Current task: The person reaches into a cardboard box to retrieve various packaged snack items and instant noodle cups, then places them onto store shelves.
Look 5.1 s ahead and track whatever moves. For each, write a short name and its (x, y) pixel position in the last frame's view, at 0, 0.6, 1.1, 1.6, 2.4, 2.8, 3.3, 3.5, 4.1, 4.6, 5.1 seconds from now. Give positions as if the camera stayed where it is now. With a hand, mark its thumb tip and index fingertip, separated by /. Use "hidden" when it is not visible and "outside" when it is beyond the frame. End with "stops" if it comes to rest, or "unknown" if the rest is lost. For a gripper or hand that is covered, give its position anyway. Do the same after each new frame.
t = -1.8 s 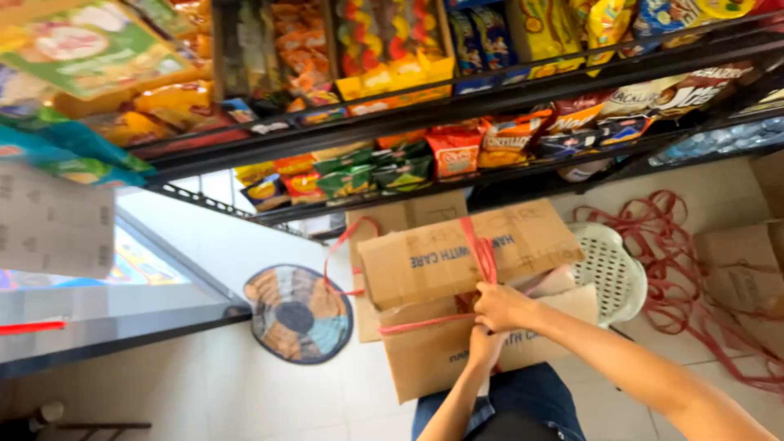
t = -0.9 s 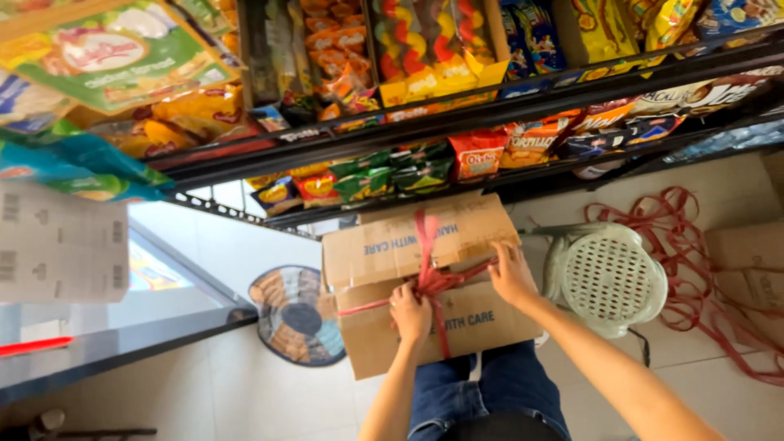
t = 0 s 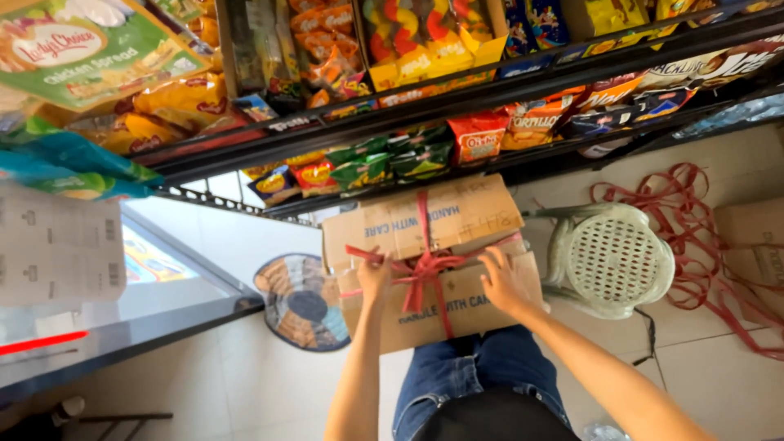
cardboard box tied with red twine: (431, 263) (416, 269) (405, 271) (476, 222) stops
small open cardboard box: (762, 251) (762, 251) (762, 251) (762, 251) (762, 251) (762, 251) outside outside outside outside outside
large cardboard box with yellow tape and labels: (741, 269) (741, 269) (741, 269) (741, 269) (741, 269) (741, 269) (741, 269) (741, 269) (741, 269) (741, 269) outside
left hand: (391, 255)/(384, 253) (442, 317)/(429, 283) (437, 288)/(419, 246) (564, 315)/(556, 315) outside outside outside outside outside outside outside
right hand: (485, 277)/(482, 257) (499, 305)/(489, 276) (512, 296)/(525, 260) (705, 342)/(701, 332) outside outside outside outside outside outside outside

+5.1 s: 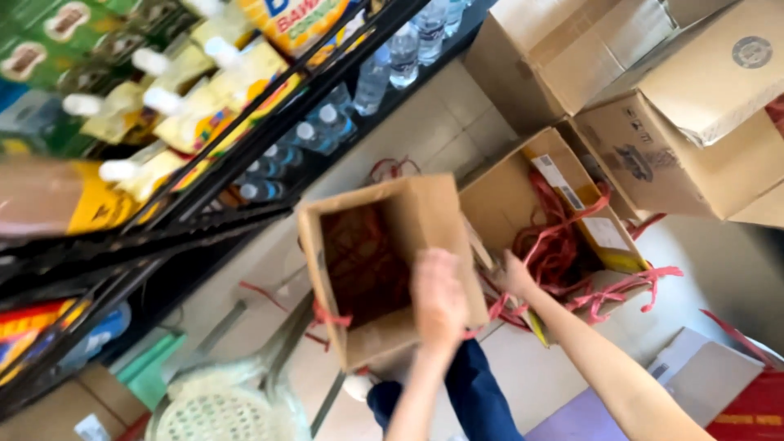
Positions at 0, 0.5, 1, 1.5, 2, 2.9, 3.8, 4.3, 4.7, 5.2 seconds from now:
small open cardboard box: (386, 269) (325, 280) stops
large cardboard box with yellow tape and labels: (551, 227) (544, 231) (468, 233) (651, 163) outside outside outside outside (384, 257) (402, 367)
tangled bundle of red plastic twine: (557, 245) (557, 245) (557, 245) (557, 245) (520, 236) (449, 391) (452, 337) (577, 359) (563, 394) (563, 394)
left hand: (451, 281)/(450, 258) (464, 291)/(449, 272) (494, 277)/(445, 280) (462, 354)/(451, 305) unknown
right hand: (491, 269)/(500, 256) (495, 279)/(495, 280) (498, 324)/(505, 311) (559, 308)/(578, 286) (533, 259)/(553, 202) outside (487, 363)/(472, 347) (557, 396)/(550, 344) outside/(533, 412) outside

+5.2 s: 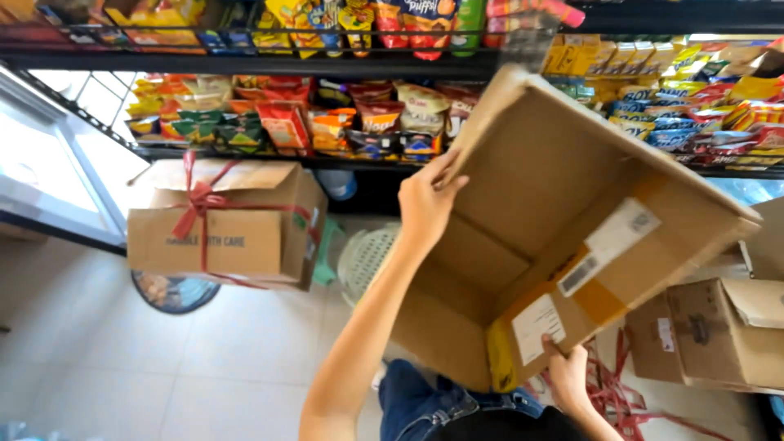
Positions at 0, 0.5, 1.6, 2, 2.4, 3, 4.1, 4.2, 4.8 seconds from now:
large cardboard box with yellow tape and labels: (551, 245) (391, 267) (379, 261) (363, 261) (367, 261) (357, 263) (364, 261) (357, 259) (324, 254)
left hand: (465, 176)/(452, 149) (358, 261)/(364, 254) (294, 214)/(308, 214) (274, 232)/(288, 216) (252, 234)/(266, 206) (241, 243)/(256, 215) (356, 159)/(358, 157) (342, 165)/(346, 162) (333, 132)/(339, 82)
right hand: (548, 336)/(548, 332) (464, 310)/(468, 305) (453, 312)/(457, 311) (430, 274)/(449, 242) (408, 281)/(417, 285) (503, 292)/(524, 249) (452, 284)/(455, 259) (453, 282)/(456, 256) (426, 273)/(430, 241)

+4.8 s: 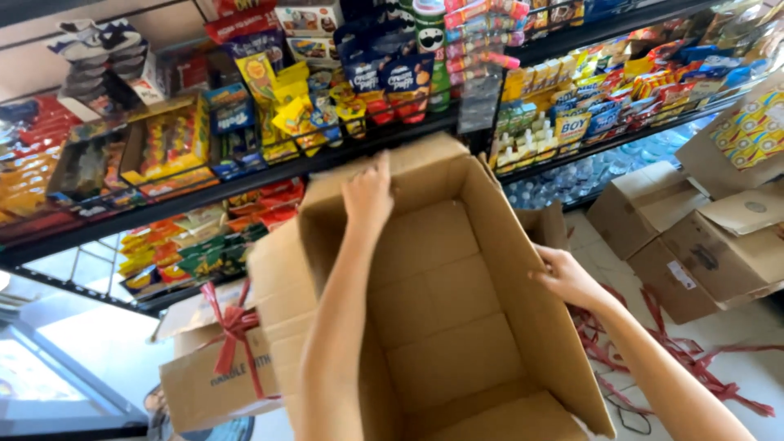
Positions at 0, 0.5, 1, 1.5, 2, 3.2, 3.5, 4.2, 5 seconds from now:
large cardboard box with yellow tape and labels: (435, 300) (415, 253) (378, 280) (382, 273) (432, 297) (446, 288) (440, 296) (438, 301) (453, 275)
left hand: (396, 195)/(388, 155) (329, 167)/(320, 171) (260, 208)/(245, 206) (247, 222)/(228, 222) (318, 257)/(302, 259) (350, 301)/(345, 287) (347, 294)/(340, 279) (348, 288)/(342, 275) (415, 350)/(419, 345)
right hand: (529, 273)/(515, 245) (468, 310)/(463, 298) (461, 328)/(475, 318) (532, 295)/(541, 264) (557, 283)/(554, 279) (532, 264)/(533, 258) (541, 290)/(543, 275) (535, 304)/(558, 284) (489, 237)/(479, 213)

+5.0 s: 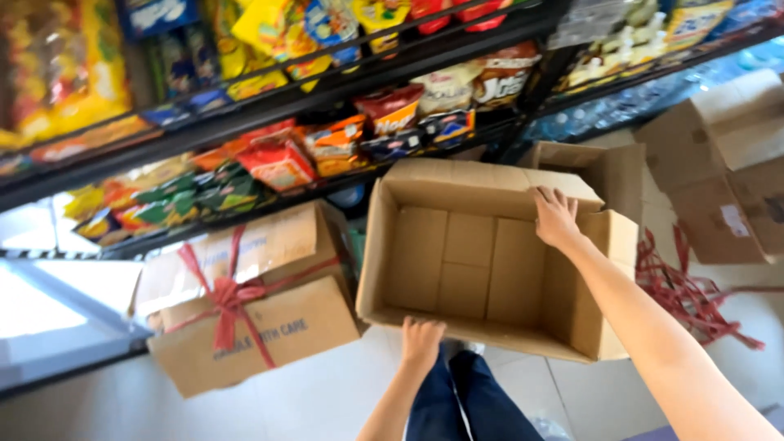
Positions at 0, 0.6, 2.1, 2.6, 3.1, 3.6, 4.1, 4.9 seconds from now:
large cardboard box with yellow tape and labels: (492, 263) (499, 253) (488, 276) (475, 278) (435, 203) stops
left hand: (440, 338)/(443, 332) (438, 325)/(442, 327) (402, 333)/(406, 333) (405, 347)/(392, 321) (409, 314)/(399, 302) (58, 327)/(5, 301) outside unknown
right hand: (538, 218)/(531, 187) (547, 213)/(548, 180) (560, 249)/(557, 238) (544, 252)/(547, 219) (514, 241)/(510, 220) (364, 211)/(350, 181) outside unknown

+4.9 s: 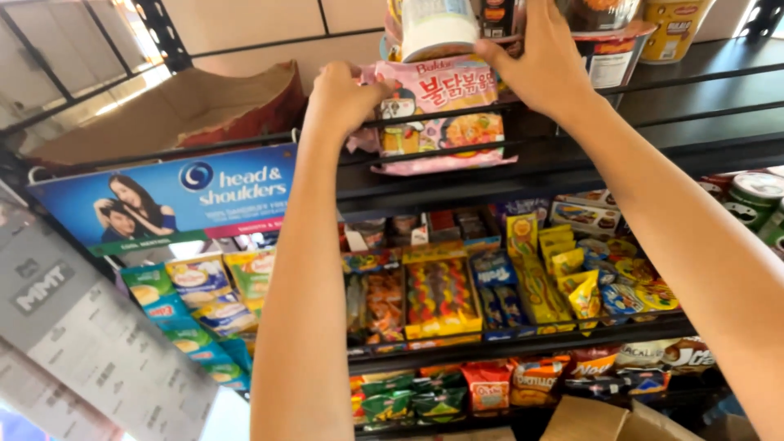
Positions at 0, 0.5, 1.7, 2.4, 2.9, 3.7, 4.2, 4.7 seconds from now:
pink Buldak noodle packet: (435, 108) (432, 112) (429, 121) (400, 111) (401, 110) (296, 36) (274, 48) (271, 40)
white noodle cup with light blue lid: (437, 25) (401, 28) (710, 9) (599, 81) (599, 81) (599, 81) hidden hidden
black instant noodle bowl: (603, 12) (603, 12) (603, 12) (575, 3) (510, 24) (489, 85) stops
yellow noodle packet: (429, 72) (429, 72) (429, 72) (429, 72) (429, 72) (429, 72) (424, 94) (463, 111)
small noodle cup with gold lid: hidden hidden (405, 17) (405, 17) (405, 17) (405, 17) (401, 28) (404, 36)
left hand: (392, 88)/(360, 83) (408, 104)/(353, 62) (405, 85)/(363, 49) (360, 65)/(339, 33) (371, 57)/(330, 19) (275, 29)/(188, 44) (251, 35)/(190, 44) (252, 37)/(197, 48)
right hand: (479, 57)/(509, 7) (447, 43)/(460, 11) outside/(754, 1) outside (530, 9)/outside (439, 60)/(447, 29) (417, 111)/(405, 82) (375, 131)/(377, 88)

